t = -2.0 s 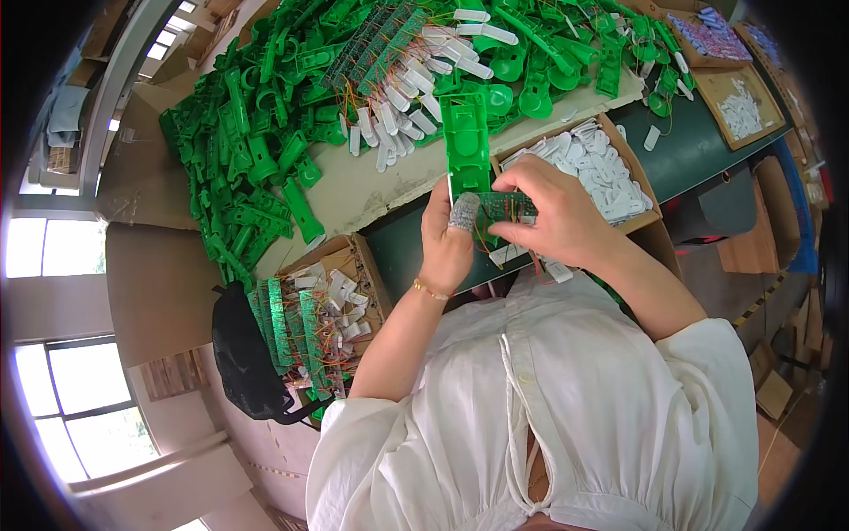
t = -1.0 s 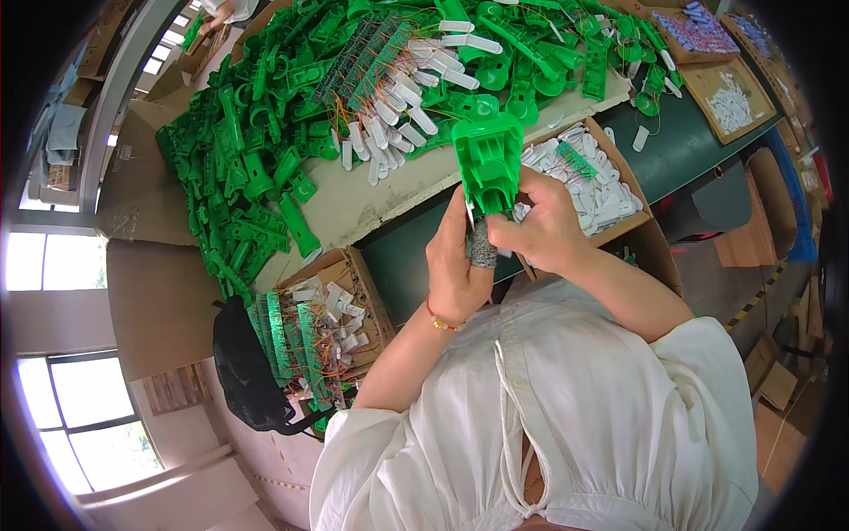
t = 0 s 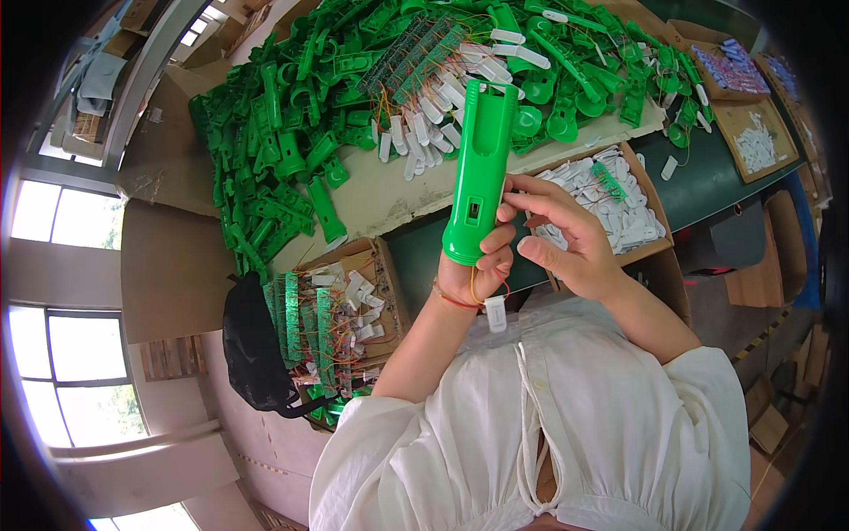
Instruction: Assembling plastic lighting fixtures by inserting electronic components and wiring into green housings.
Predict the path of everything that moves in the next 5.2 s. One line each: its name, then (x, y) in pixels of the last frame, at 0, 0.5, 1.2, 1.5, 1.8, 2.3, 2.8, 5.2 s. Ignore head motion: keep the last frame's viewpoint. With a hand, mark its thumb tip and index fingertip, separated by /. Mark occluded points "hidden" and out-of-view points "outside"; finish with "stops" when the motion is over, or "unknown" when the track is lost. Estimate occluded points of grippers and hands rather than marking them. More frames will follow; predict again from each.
green plastic flashlight housing: (480, 173) (490, 178) (647, 295) hidden hidden hidden hidden hidden
green plastic flashlight housing: (325, 210) (325, 210) (319, 201) (308, 184) (414, 175) (538, 188) (541, 201) (487, 181)
white plastic switch slider: hidden hidden hidden hidden hidden (553, 223) (528, 237) hidden
green circuit board strip with wires: (608, 182) (608, 182) (608, 182) (608, 182) (608, 182) (608, 182) (608, 182) (521, 228)
left hand: (469, 201)/(502, 180) (480, 205)/(506, 187) (337, 223)/(316, 218) (309, 199)/(319, 195) (395, 200)/(426, 177) (565, 263)/(537, 187) (517, 264)/(519, 202) (457, 193)/(497, 171)
right hand: (527, 244)/(514, 197) (534, 223)/(523, 177) (676, 290)/(667, 257) (631, 233)/(628, 224) (613, 229)/(622, 223) (560, 220)/(562, 218) (539, 236)/(544, 245) (524, 240)/(515, 219)

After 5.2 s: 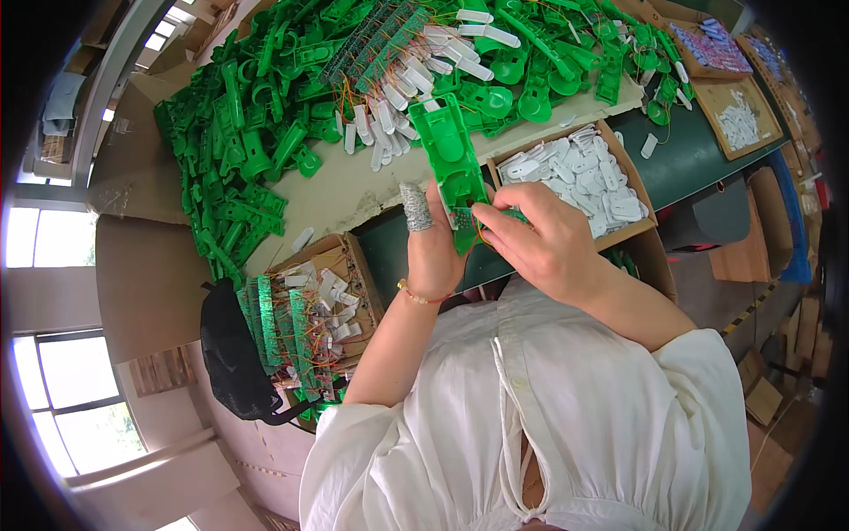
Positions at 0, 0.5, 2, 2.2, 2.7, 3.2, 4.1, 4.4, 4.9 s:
green plastic flashlight housing: (452, 169) (472, 184) (499, 171) (507, 182) (500, 185) (503, 186) (528, 189) (511, 186) (508, 182)
white plastic switch slider: hidden (456, 219) (474, 217) (477, 223) (475, 225) (476, 225) (496, 235) (486, 218) (503, 221)
small wired circuit board: (463, 218) (469, 227) (498, 229) (500, 236) (496, 235) (499, 236) (515, 246) (504, 232) hidden
left hand: (422, 184)/(465, 157) (431, 198)/(478, 172) (496, 234)/(489, 177) (503, 242)/(498, 186) (496, 237)/(496, 196) (503, 239)/(501, 194) (513, 256)/(502, 193) (505, 241)/(503, 184) (512, 228)/(457, 170)
right hand: (497, 228)/(486, 207) (497, 247)/(487, 220) (515, 233)/(495, 205) (511, 240)/(498, 208) (505, 240)/(502, 212) (511, 244)/(501, 212) (516, 246)/(505, 211) (516, 229)/(504, 212) (525, 205)/(507, 177)

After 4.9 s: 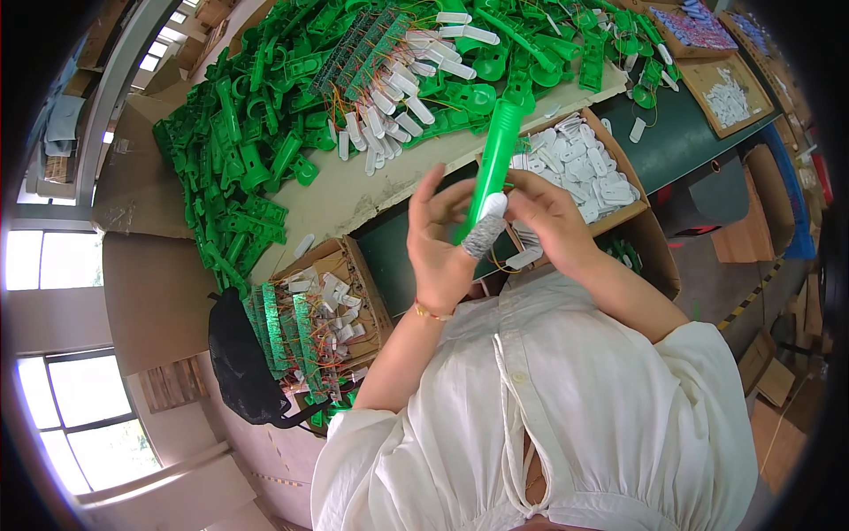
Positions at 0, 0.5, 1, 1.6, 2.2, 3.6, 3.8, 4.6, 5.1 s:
green plastic flashlight housing: (492, 173) (522, 178) (559, 173) (568, 171) (557, 180) hidden hidden hidden hidden
green plastic flashlight housing: hidden hidden (261, 221) (344, 196) (353, 191) (393, 169) (390, 176) (401, 159) (437, 174)
left hand: (499, 217)/(442, 165) (355, 191)/(317, 161) (288, 231)/(285, 210) (382, 198)/(377, 164) (512, 161)/(524, 138) (392, 175)/(377, 165) (375, 176)/(372, 157) (379, 162)/(435, 137) (410, 181)/(465, 155)
right hand: (511, 194)/(492, 169) (552, 170)/(506, 153) (586, 166)/(536, 155) (594, 173)/(543, 157) (577, 173)/(537, 172) (583, 168)/(592, 164) (590, 160)/(591, 155) (540, 195)/(535, 186) (534, 208)/(529, 197)

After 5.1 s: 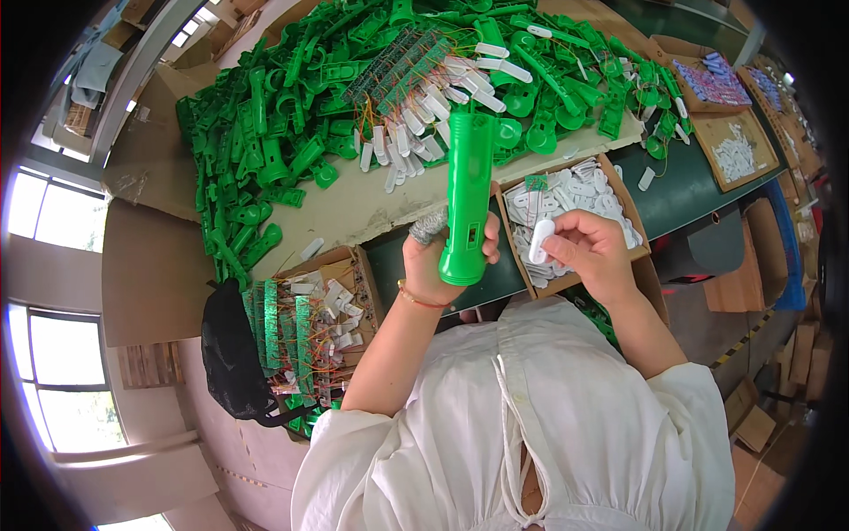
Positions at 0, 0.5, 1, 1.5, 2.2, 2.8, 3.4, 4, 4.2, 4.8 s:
green plastic flashlight housing: (468, 199) (499, 236) (507, 220) (435, 211) (491, 199) (455, 177) (461, 195) (466, 198) (471, 200) (480, 210)
white plastic switch slider: (541, 240) (518, 229) (505, 256) (427, 225) (461, 248) (448, 226) (451, 232) (454, 237) (458, 236) (464, 236)
green circuit board strip with wires: (536, 183) (536, 183) (536, 183) (536, 181) (516, 227) (523, 222) (516, 228) (475, 234) (476, 237) (480, 248)
left hand: (437, 202)/(489, 185) (519, 291)/(516, 214) (530, 277)/(495, 199) (441, 222)/(453, 208) (504, 242)/(491, 205) (504, 227)/(483, 191) (438, 198)/(466, 193) (432, 216)/(469, 191) (435, 219)/(473, 192) (443, 222)/(489, 203)
right hand: (547, 242)/(543, 231) (524, 225)/(526, 225) (510, 253)/(518, 256) (544, 184)/(543, 166) (527, 231)/(537, 214) (527, 232)/(533, 220) (518, 243)/(523, 214) (496, 253)/(483, 232) (495, 255)/(480, 231) (495, 262)/(487, 236)

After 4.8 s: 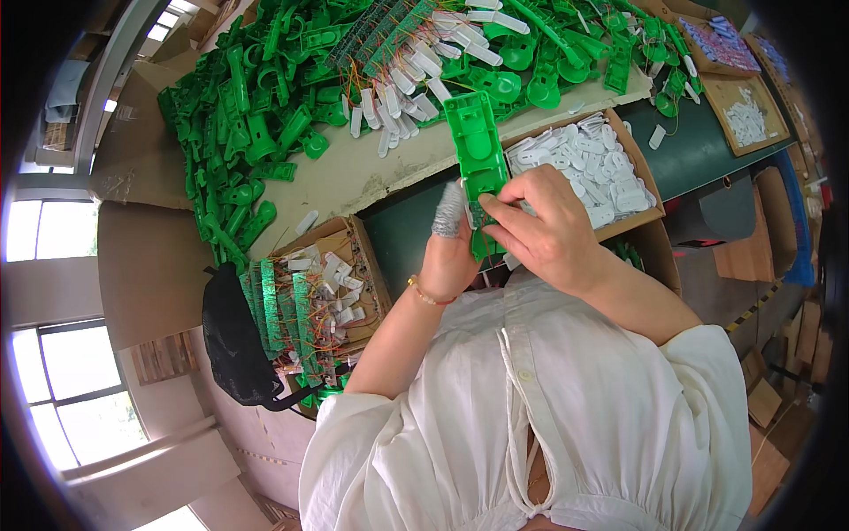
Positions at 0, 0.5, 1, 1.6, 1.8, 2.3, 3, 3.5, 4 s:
green plastic flashlight housing: (480, 170) (498, 171) (504, 180) (509, 176) (522, 177) (517, 193) (503, 187) (515, 186) (540, 197)
white plastic switch slider: (464, 199) (470, 200) (472, 219) (482, 220) (490, 220) (490, 221) (483, 214) (524, 223) (558, 231)
green circuit board strip with wires: (483, 212) (495, 218) (498, 238) (507, 235) (514, 233) (510, 232) (504, 228) hidden hidden
left hand: (440, 185)/(491, 162) (487, 218)/(492, 176) (494, 238)/(497, 184) (501, 251)/(498, 183) (504, 241)/(496, 178) (476, 208)/(511, 178) (486, 211)/(501, 178) (516, 242)/(466, 183) (263, 222)/(233, 204)
right hand: (501, 227)/(489, 199) (514, 223)/(498, 183) (515, 244)/(501, 212) (517, 234)/(505, 205) (515, 229)/(508, 202) (522, 226)/(507, 193) (513, 220)/(504, 195) (536, 188)/(504, 149) (568, 178)/(521, 160)

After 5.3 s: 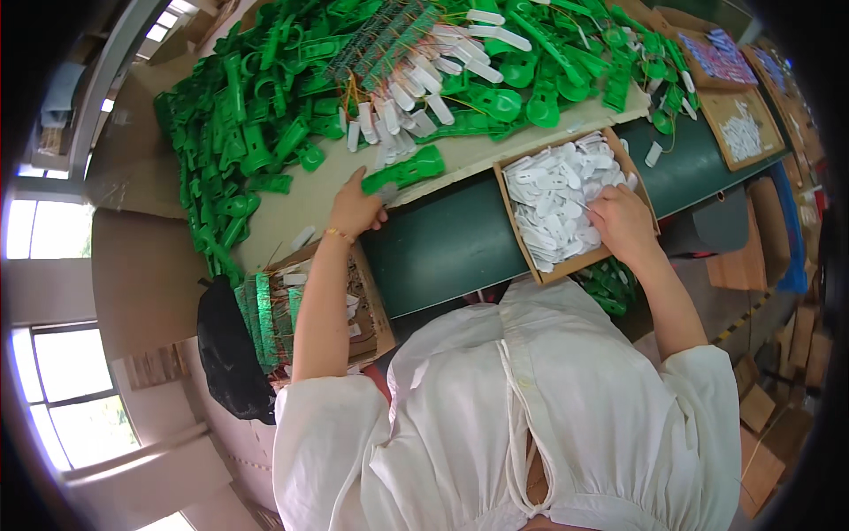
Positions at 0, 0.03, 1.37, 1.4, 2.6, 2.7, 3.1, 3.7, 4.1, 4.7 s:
green plastic flashlight housing: (402, 173) (403, 172) (452, 212) (453, 209) (470, 232) (465, 228) (417, 193) (291, 226) (277, 227) (359, 229)
white plastic switch slider: hidden hidden (496, 225) (497, 224) hidden hidden (446, 224) (328, 245) (303, 237) hidden
bundle of wired circuit board panels: (387, 49) (387, 49) (387, 49) (387, 49) (387, 49) (387, 49) (387, 49) (377, 64) (399, 35) (535, 139)
left hand: (369, 195)/(368, 171) (371, 190)/(370, 168) (496, 271)/(440, 183) (494, 273)/(451, 181) (442, 247)/(426, 255) (444, 242)/(412, 239) (447, 229)/(413, 192) (329, 252)/(334, 230) (303, 247)/(321, 222) (340, 249)/(377, 229)
right hand: (591, 213)/(594, 205) (591, 212)/(592, 205) (500, 229)/(489, 225) (504, 225)/(493, 223) (508, 228)/(493, 229) (504, 227)/(490, 229) (471, 215)/(464, 207) (417, 55)/(340, 37) (475, 11)/outside (552, 101)/(551, 95)

